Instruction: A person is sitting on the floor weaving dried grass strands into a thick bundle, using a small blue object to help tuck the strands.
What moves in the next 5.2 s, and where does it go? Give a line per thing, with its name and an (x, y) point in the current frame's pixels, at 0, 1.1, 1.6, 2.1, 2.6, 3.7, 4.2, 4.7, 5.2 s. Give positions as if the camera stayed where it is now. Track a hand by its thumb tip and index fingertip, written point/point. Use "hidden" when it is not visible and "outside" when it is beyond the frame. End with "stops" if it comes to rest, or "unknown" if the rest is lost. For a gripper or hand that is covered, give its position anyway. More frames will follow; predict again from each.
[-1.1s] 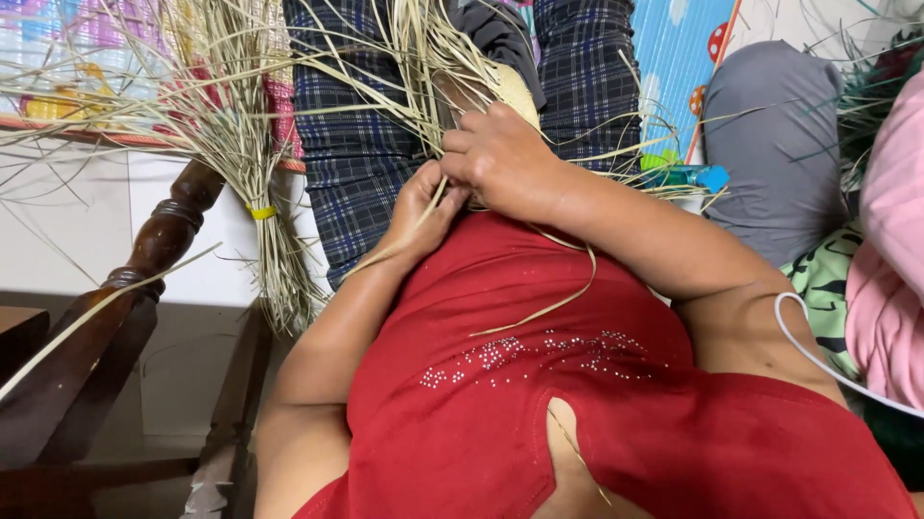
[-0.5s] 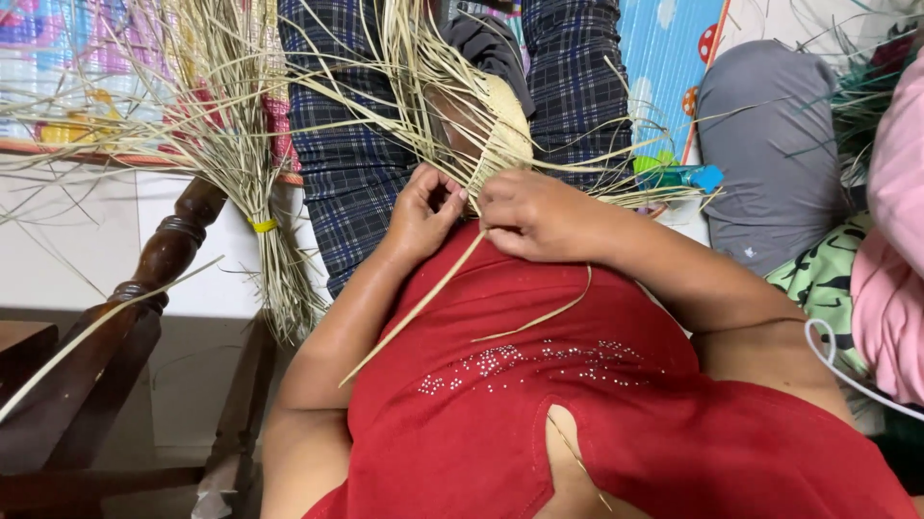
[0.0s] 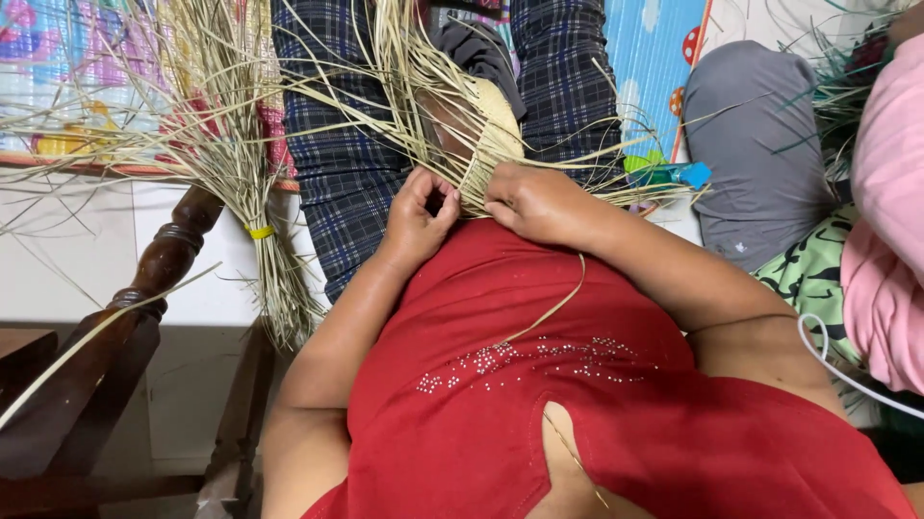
partly woven straw piece with loose strands: (476, 141) (473, 125) (476, 129) (473, 136) (470, 132) (455, 117) (460, 126) (480, 134) (473, 131)
left hand: (459, 193)/(449, 196) (462, 196)/(458, 183) (461, 189)/(454, 185) (452, 185)/(441, 182) (451, 180)/(441, 180) (457, 186)/(444, 163) (456, 190)/(416, 143) (456, 176)/(431, 144) (457, 176)/(412, 145)
right hand: (492, 210)/(492, 206) (465, 194)/(463, 183) (467, 229)/(466, 219) (484, 202)/(484, 191) (472, 199)/(475, 190) (433, 178)/(421, 163) (434, 183)/(435, 180) (482, 225)/(484, 214) (478, 195)/(483, 182)

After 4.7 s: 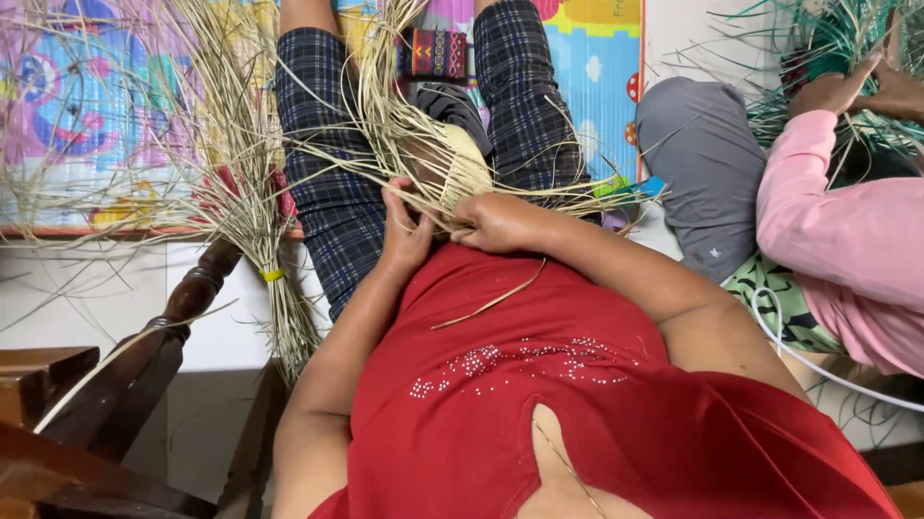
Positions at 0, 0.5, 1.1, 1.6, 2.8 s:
left hand: (432, 205)/(407, 180) (433, 205)/(391, 183) (434, 205)/(414, 196) (437, 210)/(416, 199) (440, 214)/(428, 195)
right hand: (457, 242)/(458, 232) (453, 219)/(456, 208) (453, 219)/(459, 209) (457, 217)/(456, 207) (452, 195)/(443, 191)

